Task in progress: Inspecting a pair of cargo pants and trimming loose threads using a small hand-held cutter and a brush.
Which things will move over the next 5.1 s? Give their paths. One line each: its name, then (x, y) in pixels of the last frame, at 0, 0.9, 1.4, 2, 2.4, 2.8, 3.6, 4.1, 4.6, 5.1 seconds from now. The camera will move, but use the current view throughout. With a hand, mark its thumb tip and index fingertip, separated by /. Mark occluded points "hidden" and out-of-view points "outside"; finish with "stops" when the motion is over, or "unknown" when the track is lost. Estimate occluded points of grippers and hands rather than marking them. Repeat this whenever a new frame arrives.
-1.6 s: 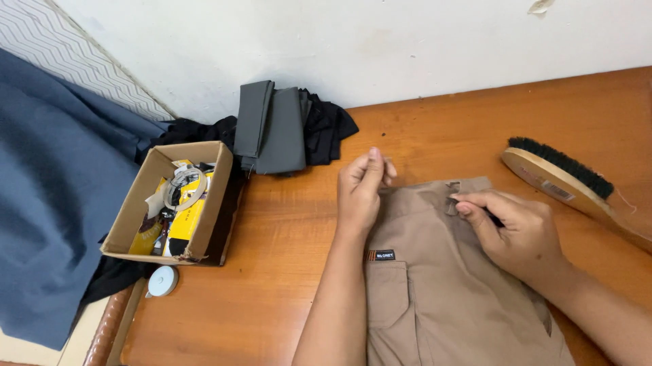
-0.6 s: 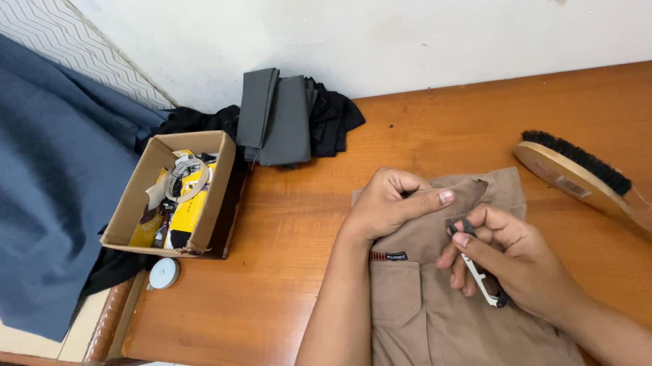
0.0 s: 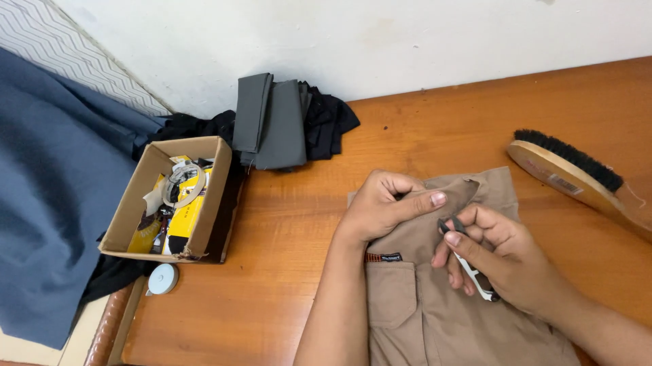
tan cargo pants: (445, 285) (451, 281) (449, 284) (452, 285) (449, 285) (448, 287) (444, 281) (433, 265) stops
small thread snips: (468, 258) (543, 222) (491, 240) (533, 222) (456, 225) (459, 221) (487, 211) (502, 205) stops
left hand: (443, 198)/(413, 218) (438, 194)/(416, 217) (437, 192)/(424, 220) (443, 217)/(444, 202) (426, 202)/(427, 196) (429, 206)/(431, 197) (410, 192)/(405, 196) (392, 212)/(381, 210) (380, 203)/(379, 200) (371, 213)/(376, 179)
right hand: (447, 236)/(450, 244) (540, 204)/(546, 203) (451, 226)/(447, 220) (501, 222)/(498, 190) (446, 228)/(444, 205) (436, 222)/(435, 213) (448, 208)/(460, 175) (475, 194)/(474, 191) stops

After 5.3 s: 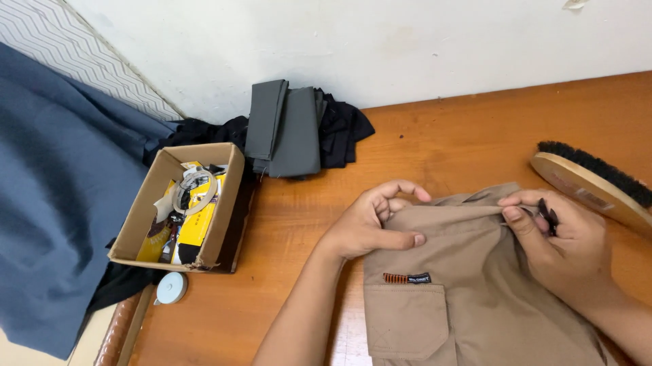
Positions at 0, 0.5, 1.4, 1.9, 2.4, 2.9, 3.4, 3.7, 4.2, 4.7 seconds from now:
tan cargo pants: (467, 285) (468, 291) (479, 303) (483, 306) (493, 327) (486, 312) (480, 322) (507, 345) outside outside
small thread snips: (549, 218) (541, 201) (532, 186) (528, 178) (538, 185) (593, 197) outside stops
wooden brush with black bristles: (609, 192) (609, 192) (609, 192) (609, 192) (609, 192) outside outside stops
left hand: (422, 238)/(425, 201) (385, 221)/(393, 199) (395, 201)/(385, 203) (374, 180)/(379, 179) (414, 212)/(425, 189) (415, 200)/(399, 209) (392, 198)/(385, 206) (383, 217)/(371, 218) (70, 297)/(244, 160) (252, 360)/(329, 317)
right hand: (511, 205)/(507, 201) (498, 207)/(513, 172) (516, 196)/(517, 169) (520, 188)/(515, 178) (520, 189)/(520, 177) (576, 186)/(580, 178) (588, 202)/(574, 205) (555, 297)/(517, 260) unknown

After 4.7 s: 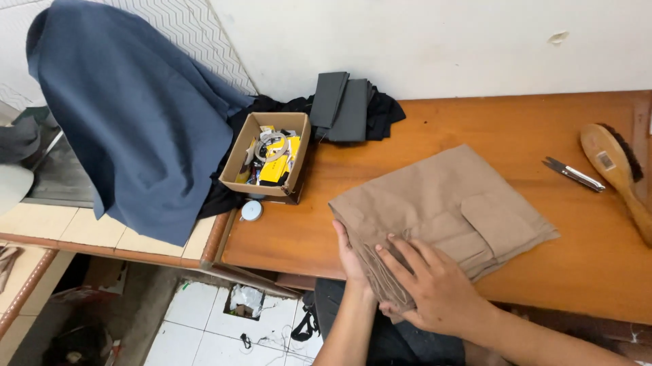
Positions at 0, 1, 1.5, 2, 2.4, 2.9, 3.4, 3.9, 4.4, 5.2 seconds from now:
tan cargo pants: (438, 224) (472, 237) (485, 241) (426, 247) (416, 236) (423, 236) (433, 236) stops
left hand: (335, 223)/(379, 207) (286, 227)/(285, 220) (481, 216)/(469, 183) (463, 171)/(476, 171) (488, 173)/(473, 162) (544, 221)/(551, 205) (550, 255)/(573, 232) (524, 237)/(505, 205) (435, 163)/(440, 133) (445, 208)/(444, 199)
right hand: (383, 306)/(380, 249) outside outside (541, 279)/(483, 233) (497, 282)/(506, 220) (493, 297)/(494, 256) (593, 332)/(568, 306) (520, 299)/(516, 272) (518, 299)/(514, 269) (514, 296)/(511, 269)

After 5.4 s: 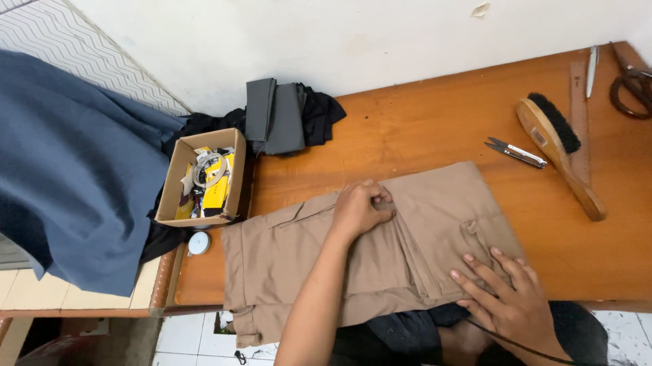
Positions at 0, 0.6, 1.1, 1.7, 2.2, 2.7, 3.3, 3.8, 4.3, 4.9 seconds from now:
tan cargo pants: (375, 249) (374, 250) (375, 252) (371, 251) (367, 258) (369, 255) (370, 252) (365, 254) (371, 255) (433, 259)
left hand: (390, 213)/(387, 205) (378, 193)/(378, 202) (362, 155)/(382, 164) (452, 231)/(451, 188) (469, 271)/(453, 262) (471, 225)/(466, 230) (461, 221)/(456, 219) (492, 248)/(470, 211) (478, 256)/(468, 215) (507, 251)/(518, 240)
right hand: (459, 299)/(453, 273) (460, 302)/(454, 274) (460, 303)/(456, 275) (532, 240)/(531, 223) (502, 263)/(507, 235) (488, 284)/(504, 269) (478, 297)/(476, 283) (524, 276)/(515, 269) (493, 254)/(489, 238) (532, 309)/(529, 245)

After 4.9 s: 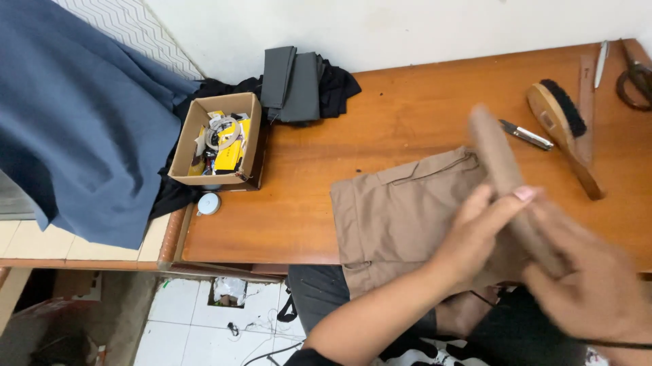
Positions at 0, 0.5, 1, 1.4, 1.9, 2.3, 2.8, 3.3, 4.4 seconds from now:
tan cargo pants: (443, 213) (382, 223) (463, 196) (416, 201) (420, 195) (425, 203) (430, 214) (425, 218) (416, 208)
left hand: (518, 198)/(526, 193) (366, 219)/(364, 209) (421, 272)/(417, 227) (398, 218)/(403, 222) (379, 261)/(370, 269) (370, 155)/(340, 132) (371, 150)/(362, 160) (362, 155)/(361, 166) (394, 227)/(373, 195)
right hand: (531, 261)/(534, 202) (388, 320)/(393, 240) (553, 196)/(567, 202) (397, 261)/(376, 245) (400, 260)/(375, 243) (398, 288)/(375, 246) (425, 119)/(417, 129) (418, 143)/(411, 132) (429, 234)/(420, 199)

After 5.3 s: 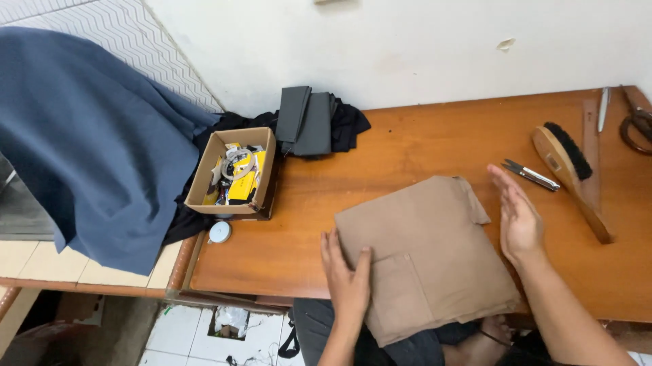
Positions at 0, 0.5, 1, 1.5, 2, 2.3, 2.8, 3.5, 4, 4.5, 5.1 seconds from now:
tan cargo pants: (423, 256) (423, 255) (420, 240) (428, 234) (423, 239) (422, 248) (422, 248) (422, 248) (422, 248) (429, 242) (423, 238)
left hand: (366, 253)/(334, 234) (375, 317)/(375, 307) (362, 318)/(358, 293) (370, 232)/(373, 228) (388, 204)/(379, 179) (388, 199)/(375, 179) (390, 194)/(378, 178) (395, 195)/(382, 178) (396, 196)/(381, 179) (413, 309)/(407, 263) (373, 308)/(378, 293)
right hand: (509, 192)/(493, 174) (432, 346)/(409, 314) (483, 280)/(456, 247) (487, 194)/(488, 192) (442, 217)/(451, 183) (427, 204)/(434, 175) (401, 176)/(405, 176) (432, 143)/(430, 142) (423, 248)/(422, 218) (471, 272)/(475, 271) (411, 307)/(417, 303)

